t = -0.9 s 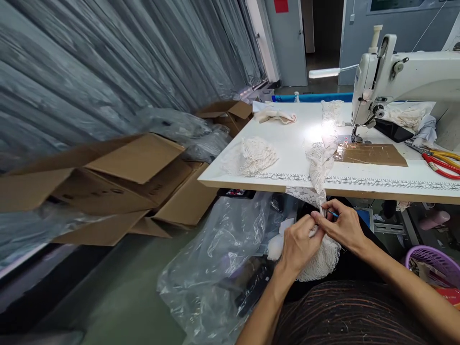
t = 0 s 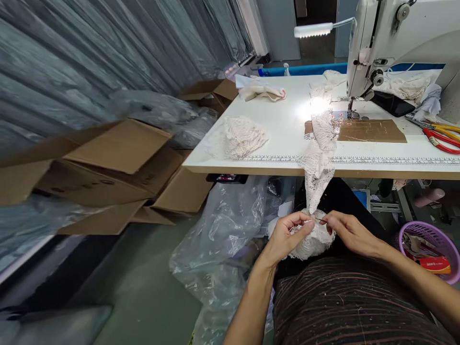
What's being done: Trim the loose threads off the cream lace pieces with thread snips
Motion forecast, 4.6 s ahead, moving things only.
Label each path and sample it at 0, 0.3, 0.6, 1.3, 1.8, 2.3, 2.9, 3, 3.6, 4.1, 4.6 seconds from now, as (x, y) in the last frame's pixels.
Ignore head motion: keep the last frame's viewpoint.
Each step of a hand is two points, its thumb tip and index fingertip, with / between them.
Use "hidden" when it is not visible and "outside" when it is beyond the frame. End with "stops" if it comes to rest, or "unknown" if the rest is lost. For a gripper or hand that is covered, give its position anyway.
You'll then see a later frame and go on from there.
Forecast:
blue thread snips: (323, 220) (319, 218) (321, 218) (322, 218) (342, 209) (339, 199) (325, 221) (325, 222) (333, 224) (334, 218) (334, 218)
left hand: (316, 222)/(314, 225) (318, 222)/(319, 223) (316, 220)/(318, 224) (321, 220)/(320, 225) (306, 224)/(299, 208) (315, 237)/(313, 222) (318, 233)/(308, 237) (320, 234)/(309, 236) (313, 233)/(305, 236) (314, 225)/(309, 228) (313, 226)/(305, 220)
right hand: (322, 220)/(320, 232) (316, 213)/(318, 228) (318, 215)/(319, 228) (319, 214)/(326, 228) (325, 215)/(328, 220) (321, 206)/(324, 207) (309, 228)/(311, 232) (309, 229)/(311, 235) (319, 232)/(314, 234) (320, 224)/(318, 225) (318, 225)/(321, 228)

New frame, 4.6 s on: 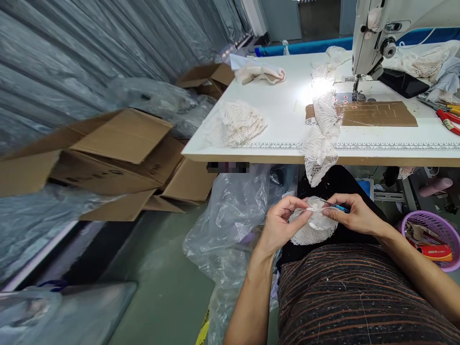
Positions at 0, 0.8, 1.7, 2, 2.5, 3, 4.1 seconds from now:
blue thread snips: (336, 207) (347, 199) (337, 225) (341, 219) (325, 204) (327, 206) (339, 229)
cream lace piece: (320, 156) (318, 157) (318, 229) (320, 226) (317, 224) (316, 224) hidden
cream lace piece: (327, 114) (327, 114) (327, 114) (327, 114) (327, 114) (327, 114) (320, 238)
left hand: (315, 214)/(307, 209) (320, 184)/(318, 182) unknown
right hand: (319, 213)/(323, 217) (331, 198)/(340, 209) (320, 231)/(322, 240) (325, 221)/(324, 229) (321, 201)/(326, 217) (322, 203)/(326, 217) (326, 231)/(318, 233)

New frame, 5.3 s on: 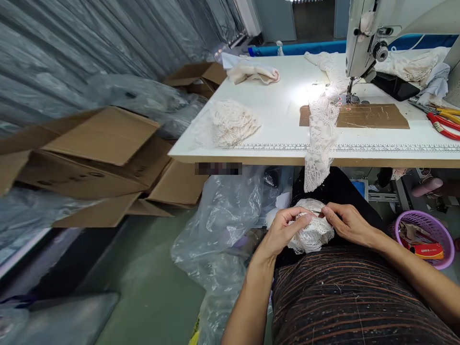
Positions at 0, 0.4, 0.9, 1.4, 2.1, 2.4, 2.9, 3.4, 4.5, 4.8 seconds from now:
blue thread snips: (321, 214) (322, 213) (328, 199) (318, 212) (353, 187) (331, 198) (326, 208) (333, 206) (336, 182) (334, 226)
cream lace piece: (312, 227) (309, 229) (310, 227) (307, 227) (320, 216) (317, 223) (314, 230) (308, 227) hidden hidden
cream lace piece: (318, 165) (318, 165) (318, 165) (318, 165) (318, 165) (318, 165) (318, 165) (318, 165) (321, 199) (316, 232)
left hand: (315, 215)/(318, 220) (320, 219)/(318, 224) (312, 216)/(314, 223) (313, 217)/(313, 226) (305, 222)/(301, 203) (317, 224)/(314, 224) (317, 219)/(315, 221) (306, 218)/(307, 209) (319, 208)/(329, 203) (313, 215)/(318, 196)
right hand: (320, 207)/(318, 222) (304, 215)/(306, 216) (316, 199)/(317, 214) (310, 210)/(317, 225) (340, 192)/(345, 201) (315, 202)/(320, 204) (311, 215)/(310, 219) (319, 211)/(321, 214) (318, 186)/(325, 196) (323, 229)/(320, 236)

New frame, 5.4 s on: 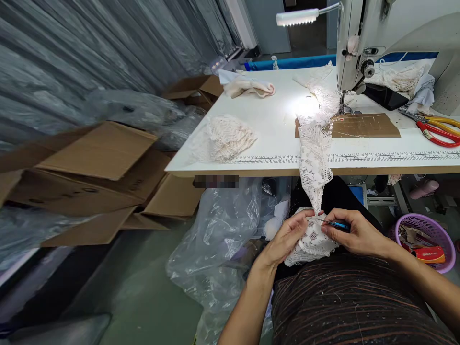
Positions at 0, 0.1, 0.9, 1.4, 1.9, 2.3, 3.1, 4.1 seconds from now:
blue thread snips: (336, 224) (336, 223) (319, 216) (339, 209) (353, 197) (343, 198) (333, 234) (319, 218)
cream lace piece: (314, 171) (314, 171) (314, 171) (314, 171) (313, 235) (312, 232) (309, 243) (308, 236)
left hand: (310, 219)/(321, 214) (318, 226)/(323, 218) (316, 220)/(317, 226) (319, 201)/(308, 189) (309, 209)/(309, 218) (313, 206)/(315, 213) (317, 225)/(321, 220) (316, 222)/(316, 227)
right hand: (319, 229)/(325, 236) (319, 227)/(325, 234) (315, 212)/(321, 227) (325, 207)/(332, 215) (340, 189)/(332, 203) (324, 194)/(321, 199) (322, 235)/(315, 239) (316, 213)/(320, 227)

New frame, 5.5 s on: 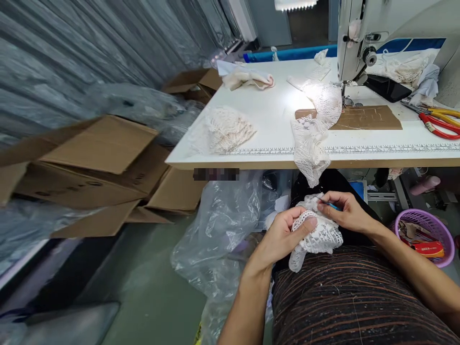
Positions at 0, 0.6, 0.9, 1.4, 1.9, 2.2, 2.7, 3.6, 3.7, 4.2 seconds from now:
cream lace piece: (316, 228) (312, 227) (312, 227) (314, 221) stops
left hand: (322, 220)/(316, 225) (315, 218)/(311, 209) (314, 219)/(310, 222) (315, 218)/(312, 216) (309, 210)/(306, 210) (310, 210)/(301, 211) (312, 214)/(308, 205) (309, 213)/(306, 209) (309, 213)/(306, 202) (308, 214)/(305, 214)
right hand: (314, 205)/(318, 212) (315, 222)/(312, 224) (317, 223)/(311, 220) (323, 214)/(313, 213) (318, 210)/(312, 209) (316, 209)/(316, 207) (318, 207)/(317, 207) (320, 210)/(322, 210) (321, 210)/(323, 211) (320, 214)/(325, 215)

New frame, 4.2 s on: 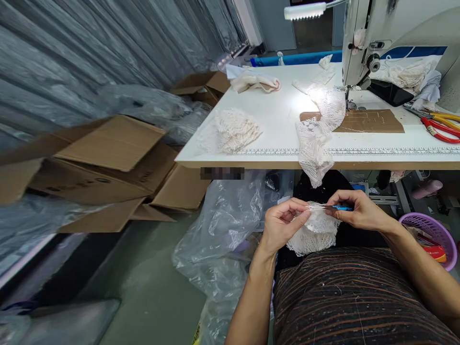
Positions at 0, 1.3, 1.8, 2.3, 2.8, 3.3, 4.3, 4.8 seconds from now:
blue thread snips: (339, 208) (434, 120) (347, 195) (331, 208) (335, 215) (318, 203) (331, 187) (337, 218)
cream lace piece: (318, 219) (392, 132) (385, 133) stops
cream lace piece: (314, 151) (313, 152) (293, 200) (309, 221) (313, 231) (312, 226) (315, 231) hidden
cream lace piece: (331, 107) (331, 107) (331, 107) (331, 107) (331, 107) (331, 107) (315, 184) (312, 232)
left hand: (311, 213)/(308, 213) (321, 183)/(316, 181) (306, 219)/(305, 222) (312, 232)/(311, 242) (320, 213)/(321, 211) (317, 212)/(317, 213) (322, 197)/(323, 204) (317, 218)/(322, 214)
right hand: (323, 213)/(328, 215) (410, 113)/(406, 123) (331, 196)/(324, 197) (319, 209)/(314, 215) (320, 215)/(319, 221) (314, 199)/(322, 217) (314, 187)/(317, 183) (324, 224)/(318, 230)

